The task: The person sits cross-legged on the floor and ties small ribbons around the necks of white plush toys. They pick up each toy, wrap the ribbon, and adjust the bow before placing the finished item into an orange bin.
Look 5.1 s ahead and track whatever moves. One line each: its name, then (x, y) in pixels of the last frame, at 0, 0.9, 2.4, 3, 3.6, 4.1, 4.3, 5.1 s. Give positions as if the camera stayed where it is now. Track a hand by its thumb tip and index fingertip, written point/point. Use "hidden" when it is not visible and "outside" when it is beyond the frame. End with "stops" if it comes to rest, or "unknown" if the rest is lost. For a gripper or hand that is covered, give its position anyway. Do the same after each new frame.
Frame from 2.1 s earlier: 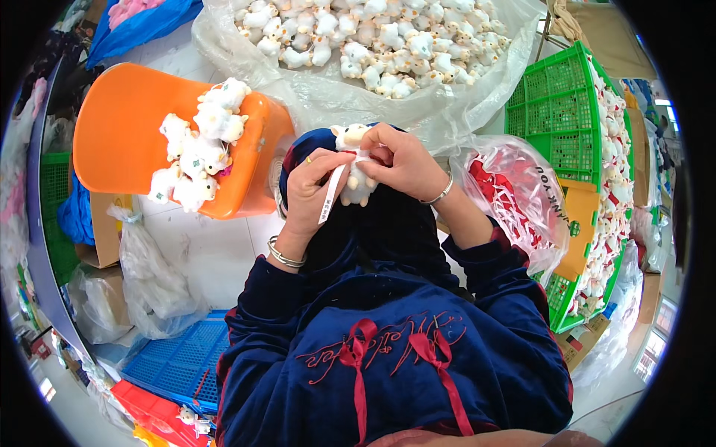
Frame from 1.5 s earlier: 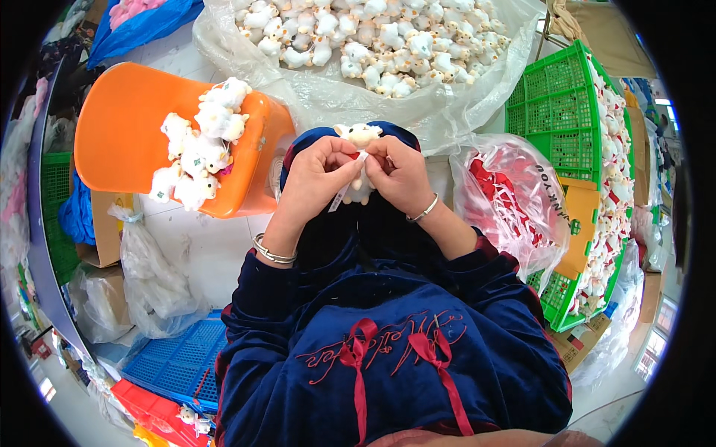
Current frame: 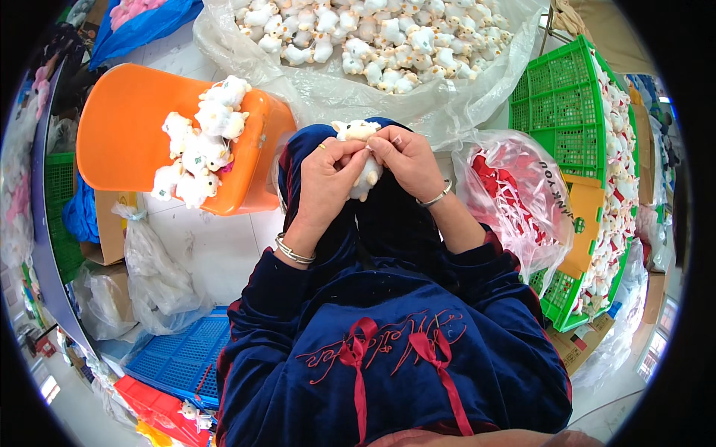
right hand: (372, 142)/(368, 150) (381, 150)/(388, 156) (373, 169)/(375, 166) (375, 149)/(376, 148) (368, 151)/(369, 148) (372, 159)/(373, 154) stops

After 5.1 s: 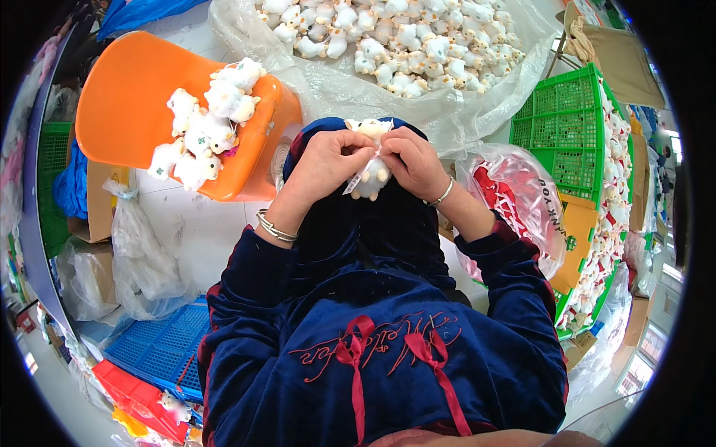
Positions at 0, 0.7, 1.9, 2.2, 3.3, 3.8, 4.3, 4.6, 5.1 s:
red cape with white ribbon ties: (376, 150) (378, 150) (373, 150) (376, 148) (376, 158) (381, 159) (378, 164) (378, 166) (381, 176)
left hand: (372, 151)/(372, 152) (370, 154)/(369, 151) (366, 148)/(363, 141) (362, 149)/(355, 145) (367, 168)/(361, 159) (369, 159)/(370, 152) (369, 167)/(366, 161) (365, 171)/(364, 164) (366, 185)/(365, 177)
right hand: (380, 156)/(385, 150) (380, 156)/(387, 149) (375, 153)/(381, 146) (378, 153)/(384, 147) (386, 175)/(389, 170) (387, 171)/(393, 163) (381, 169)/(384, 166) (387, 168)/(388, 170) (390, 174)/(395, 177)

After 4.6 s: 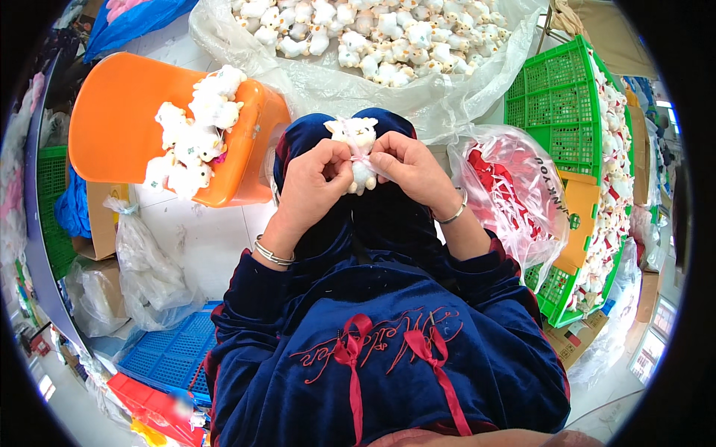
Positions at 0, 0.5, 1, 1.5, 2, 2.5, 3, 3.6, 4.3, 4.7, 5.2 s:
red cape with white ribbon ties: (361, 159) (365, 168) (363, 164) (364, 151) (348, 148) (346, 165) (351, 149) (356, 160) (355, 164) stops
left hand: (348, 165)/(347, 158) (351, 179)/(350, 171) (355, 172)/(348, 167) (359, 135)/(345, 129) (326, 139)/(333, 140) (336, 157)/(334, 177) (352, 156)/(341, 169) (354, 165)/(337, 158) (356, 164)/(340, 165) (361, 175)/(338, 154) (355, 167)/(340, 176)
right hand: (371, 160)/(372, 162) (375, 165)/(380, 168) (371, 171)/(376, 167) (368, 157)/(371, 150) (358, 152)/(364, 150) (358, 170)/(366, 164) (371, 153)/(372, 148) (372, 178)/(373, 171) stops

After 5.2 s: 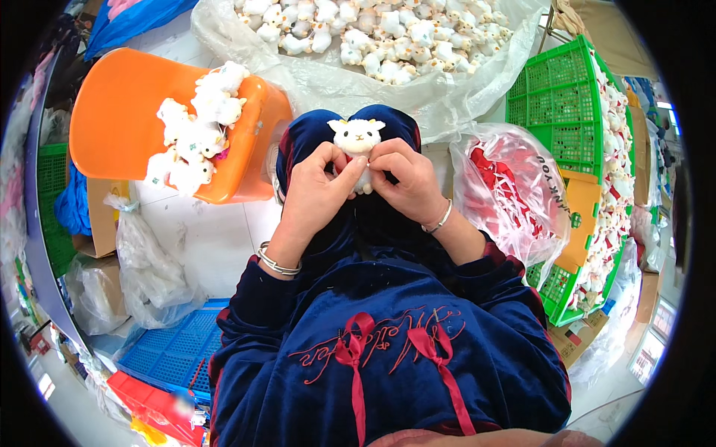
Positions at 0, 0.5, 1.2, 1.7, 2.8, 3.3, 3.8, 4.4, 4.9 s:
red cape with white ribbon ties: (357, 161) (355, 165) (355, 152) (355, 154) (350, 151) (349, 152) (352, 154) (354, 149) (356, 146)
left hand: (359, 163)/(344, 172) (357, 171)/(337, 174) (360, 159)/(344, 162) (347, 153)/(340, 161) (330, 145)/(335, 155) (356, 156)/(334, 157) (336, 153)/(333, 162) (337, 150)/(336, 159) (335, 145)/(344, 155)
right hand: (372, 171)/(378, 168) (369, 170)/(376, 165) (371, 152)/(376, 149) (365, 152)/(371, 154) (368, 161)/(373, 159) (368, 161)/(373, 161) (369, 165)/(375, 162) (374, 164)/(378, 159) (373, 166)/(367, 157)

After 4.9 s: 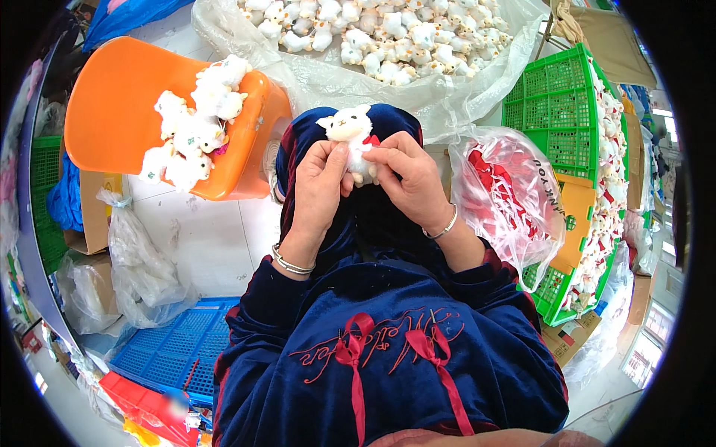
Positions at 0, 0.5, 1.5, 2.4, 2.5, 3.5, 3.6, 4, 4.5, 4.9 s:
left hand: (340, 143)/(348, 153) (356, 154)/(357, 161) (352, 149)/(356, 156) (355, 147)/(357, 155) (356, 148)/(357, 155) (349, 142)/(349, 151) stops

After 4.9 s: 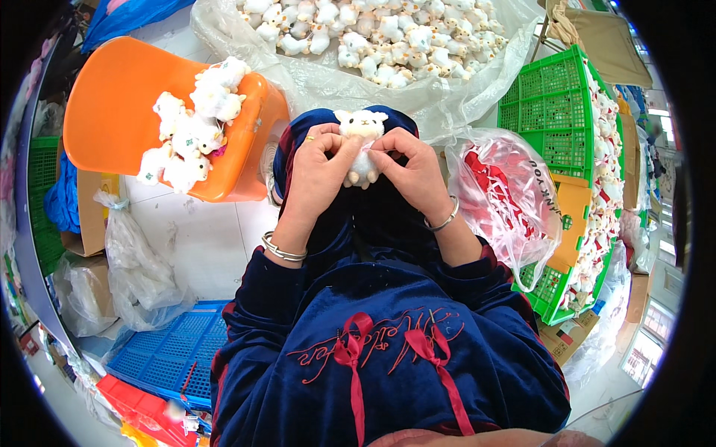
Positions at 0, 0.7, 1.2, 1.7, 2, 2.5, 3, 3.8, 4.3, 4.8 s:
white plush lamb: (360, 146) (360, 147) (365, 150) (372, 154) (372, 157) (363, 155) (360, 150) (347, 149) (348, 147) (357, 138)
red cape with white ribbon ties: (364, 146) (364, 151) (371, 157) (378, 168) (379, 177) (369, 173) (365, 163) (361, 154) (352, 154) (355, 125)
left hand: (350, 140)/(351, 150) (348, 140)/(351, 153) (353, 147)/(353, 155) (368, 166)/(363, 169) (372, 175)/(366, 175) (358, 171)/(362, 173) (351, 158)/(355, 164) (357, 148)/(342, 139) (342, 145)/(341, 140) (339, 148)/(327, 141)
right hand: (372, 156)/(374, 153) (378, 171)/(374, 160) (387, 177)/(380, 168) (382, 171)/(389, 160) (385, 173)/(384, 171) (378, 163)/(375, 168) (384, 148)/(378, 159) (364, 179)/(367, 174) (361, 183)/(367, 179) (389, 154)/(395, 144)

